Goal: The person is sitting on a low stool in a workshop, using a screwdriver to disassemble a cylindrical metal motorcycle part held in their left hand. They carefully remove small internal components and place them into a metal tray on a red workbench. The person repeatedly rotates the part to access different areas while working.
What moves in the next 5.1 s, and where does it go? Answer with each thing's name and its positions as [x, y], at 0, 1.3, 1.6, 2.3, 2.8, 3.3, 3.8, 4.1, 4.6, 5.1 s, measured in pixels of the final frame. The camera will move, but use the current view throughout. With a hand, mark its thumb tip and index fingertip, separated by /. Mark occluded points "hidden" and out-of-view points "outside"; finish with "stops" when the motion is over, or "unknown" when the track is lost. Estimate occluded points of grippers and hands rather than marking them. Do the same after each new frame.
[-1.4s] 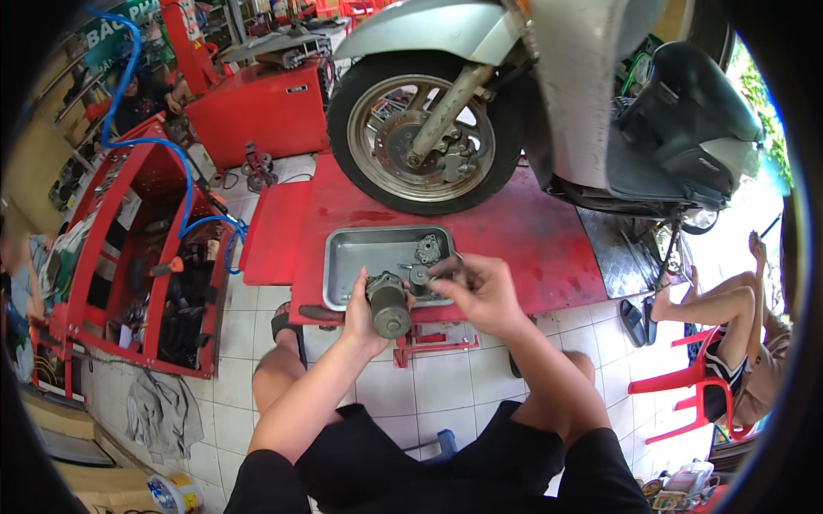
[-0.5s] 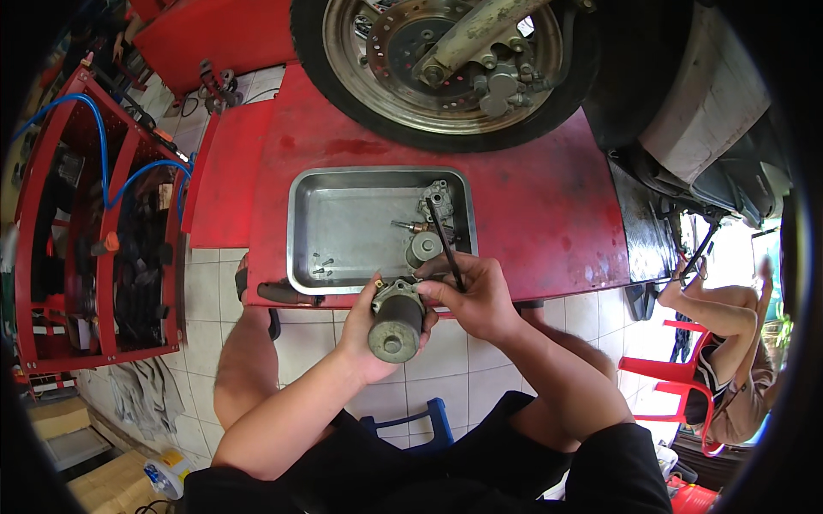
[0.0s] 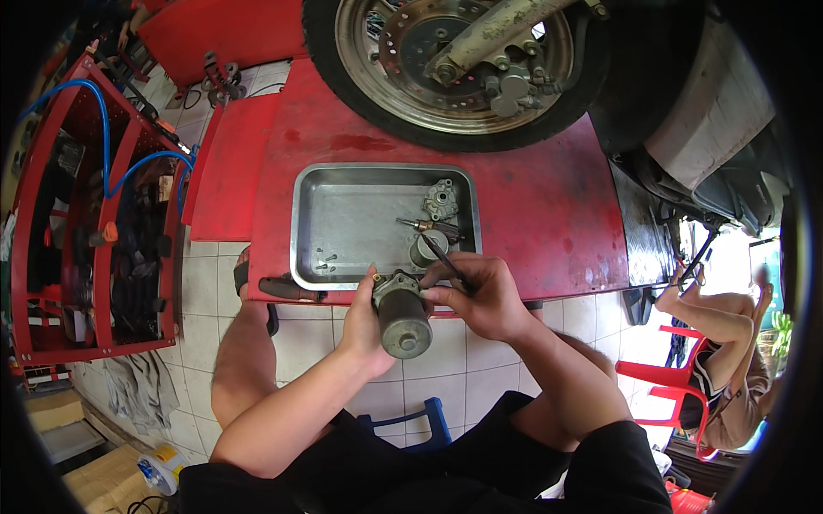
black T-handle screwdriver: [449, 266] [434, 265] [429, 271] [430, 275] [424, 273] [434, 281] [433, 278] [434, 278] [507, 246] [535, 241]
left hand: [368, 270]/[416, 281] [375, 278]/[421, 289] [377, 276]/[423, 287] [373, 275]/[422, 290] [385, 276]/[425, 295] [392, 274]/[437, 301] [394, 276]/[435, 299] [394, 276]/[433, 298] [372, 265]/[420, 286] [373, 268]/[420, 287]
right hand: [429, 292]/[428, 281] [421, 298]/[421, 285] [421, 299]/[416, 291] [419, 299]/[421, 296] [421, 303]/[427, 297] [433, 307]/[435, 293] [430, 312]/[438, 297] [429, 310]/[434, 296] [518, 220]/[490, 194] [570, 227]/[522, 233]

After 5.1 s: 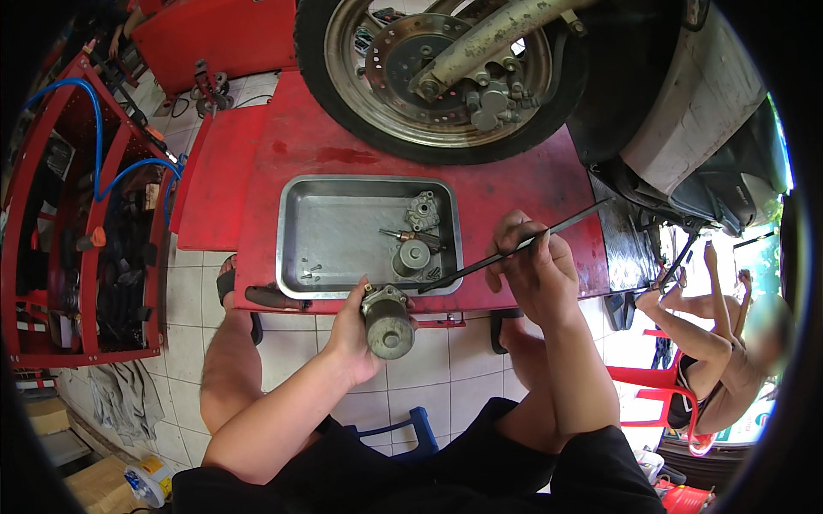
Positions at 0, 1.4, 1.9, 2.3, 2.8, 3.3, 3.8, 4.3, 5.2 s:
black T-handle screwdriver: [514, 248] [494, 317] [474, 335] [478, 327] [481, 316] [477, 313] [469, 335] [472, 322] [474, 329]
left hand: [358, 277]/[403, 296] [345, 279]/[387, 291] stops
right hand: [548, 233]/[502, 240] [472, 313]/[470, 311] [459, 322]/[458, 318] [453, 326]/[452, 306] [456, 321]/[466, 296] [446, 318]/[448, 291] [432, 338]/[440, 316] [448, 322]/[439, 294] [424, 332]/[433, 307]

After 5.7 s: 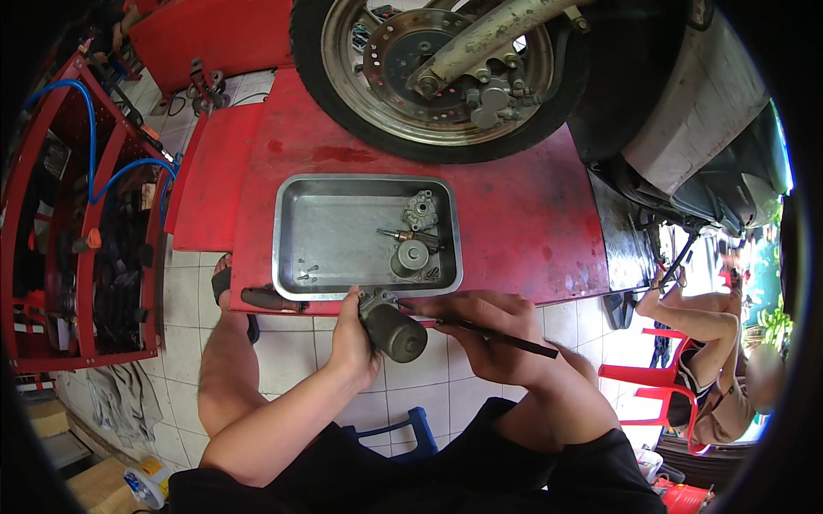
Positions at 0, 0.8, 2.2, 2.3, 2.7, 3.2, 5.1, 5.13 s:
cylindrical metal starter motor: [392, 328] [393, 327] [382, 327] [381, 325] [382, 328] [392, 322] [353, 285] [359, 288]
black T-handle screwdriver: [481, 333] [479, 334] [476, 352] [471, 352] [471, 369] [525, 276] [473, 242] [474, 249]
left hand: [349, 288]/[382, 294] [351, 286]/[386, 295] [337, 287]/[380, 296] [331, 286]/[374, 293] [341, 289]/[380, 297] [349, 273]/[388, 285] [310, 250]/[363, 258] [314, 252]/[366, 261]
right hand: [442, 329]/[434, 306] [446, 343]/[440, 317] [438, 343]/[431, 331] [434, 343]/[431, 331] [424, 355]/[422, 338] [471, 282]/[467, 276] [479, 261]/[490, 246] [475, 264]/[486, 248]

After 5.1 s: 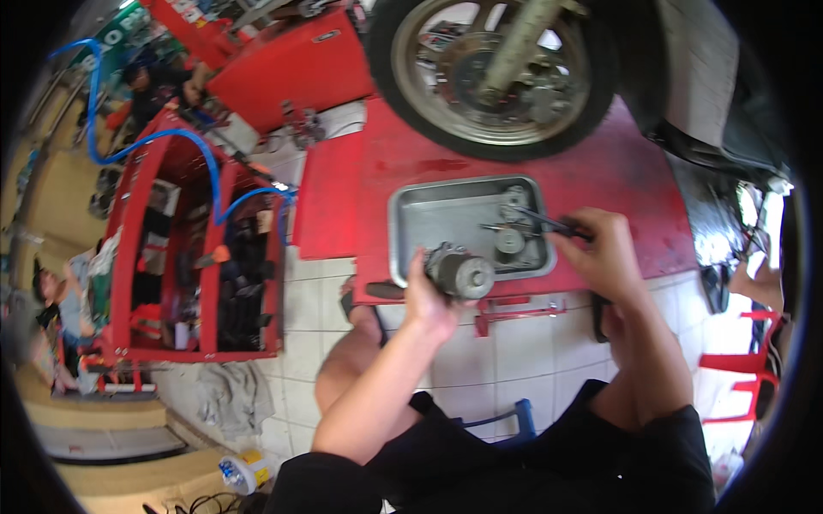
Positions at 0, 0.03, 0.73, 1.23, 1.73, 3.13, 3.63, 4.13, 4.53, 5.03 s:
cylindrical metal starter motor: [458, 272] [463, 274] [502, 292] [508, 302] [515, 301] [482, 294] [472, 296] [474, 302] [477, 302] [504, 295]
black T-handle screwdriver: [553, 224] [554, 229] [496, 307] [503, 314] [514, 311] [480, 294] [471, 295] [474, 298] [479, 300] [596, 242]
left hand: [419, 246]/[464, 249] [423, 247]/[468, 251] [475, 266]/[514, 281] [480, 268]/[519, 285] [487, 267]/[521, 286] [465, 267]/[500, 267] [457, 274]/[492, 275] [459, 273]/[495, 273] [463, 274]/[499, 271] [459, 268]/[504, 271]
right hand: [560, 239]/[568, 225] [557, 242]/[564, 227] [518, 308]/[514, 297] [525, 312]/[522, 303] [535, 306]/[525, 303] [492, 308]/[505, 290] [486, 315]/[498, 292] [488, 315]/[500, 295] [494, 317]/[504, 292] [580, 257]/[579, 243]

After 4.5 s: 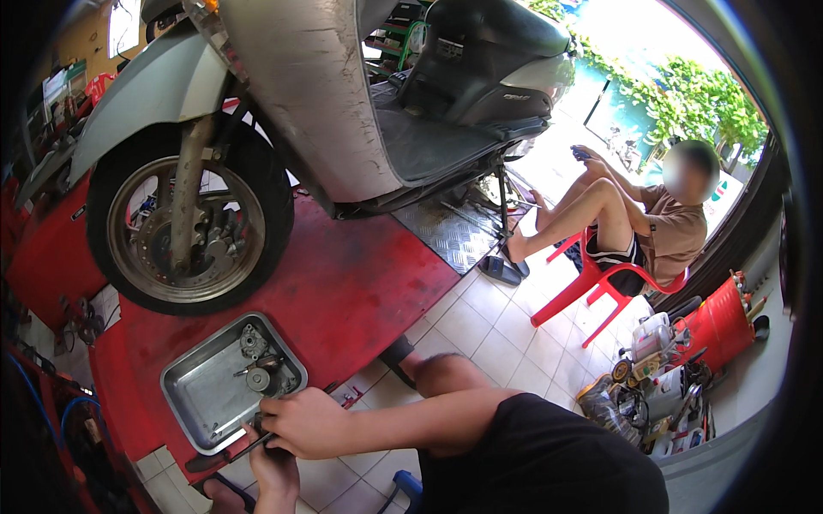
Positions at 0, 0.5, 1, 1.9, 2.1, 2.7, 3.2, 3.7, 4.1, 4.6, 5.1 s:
cylindrical metal starter motor: [267, 439] [280, 425] [283, 425] [289, 426] [292, 426] [295, 427] [297, 426] [295, 428] [297, 428] [301, 428] [303, 422]
black T-handle screwdriver: [257, 442] [289, 363] [293, 411] [286, 418] [298, 416] [285, 406] [284, 415] [295, 423] [300, 435] [289, 412] [289, 417]
left hand: [241, 424]/[268, 406] [234, 422]/[267, 407] [236, 419]/[273, 402] [245, 421]/[279, 406] [249, 420]/[282, 406] [251, 423]/[284, 411] [253, 422]/[287, 410] [253, 422]/[285, 409] [255, 423]/[287, 409] [263, 422]/[292, 412] [264, 416]/[295, 406]
right hand: [279, 448]/[272, 426] [287, 380]/[275, 372] [285, 417]/[274, 413] [277, 423]/[260, 418] [290, 423]/[270, 417] [275, 429]/[258, 416] [282, 429]/[258, 412] [288, 434]/[268, 415] [288, 438]/[260, 423] [285, 435]/[264, 411] [282, 433]/[272, 417]

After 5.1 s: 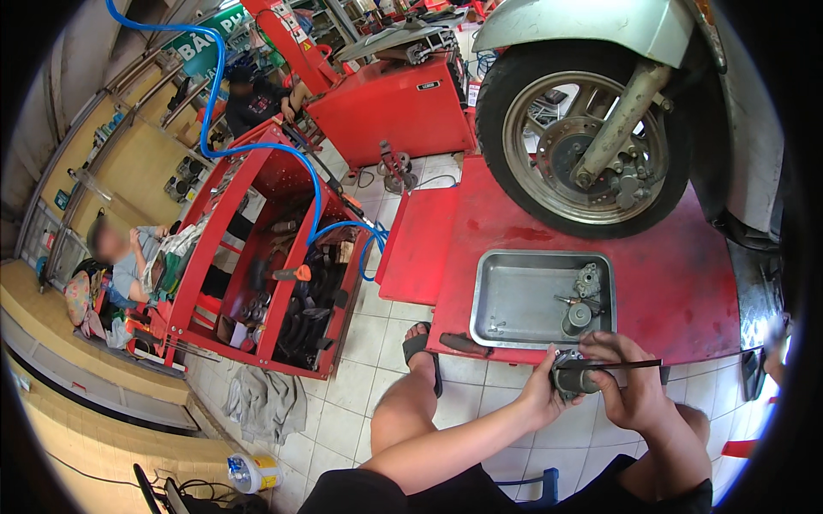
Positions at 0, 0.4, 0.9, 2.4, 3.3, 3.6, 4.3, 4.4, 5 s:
cylindrical metal starter motor: [574, 375] [566, 378] [528, 372] [567, 373] [567, 376] [568, 380] [558, 367] [560, 368] [567, 371]
black T-handle screwdriver: [607, 366] [610, 371] [566, 354] [604, 373] [609, 390] [604, 379] [608, 410] [615, 401] [621, 386]
left hand: [550, 346]/[581, 358] [546, 349]/[570, 359] [524, 346]/[546, 355] [544, 347]/[575, 360] [546, 349]/[577, 361] [548, 353]/[577, 365] [538, 336]/[571, 357] [536, 336]/[571, 354] [531, 336]/[566, 348]
right hand: [587, 375]/[596, 357] [587, 381]/[584, 360] [559, 370]/[562, 351] [593, 378]/[591, 363] [588, 395]/[585, 387] [587, 390]/[584, 381] [583, 400]/[576, 385] [581, 397]/[577, 369] [596, 400]/[602, 380]

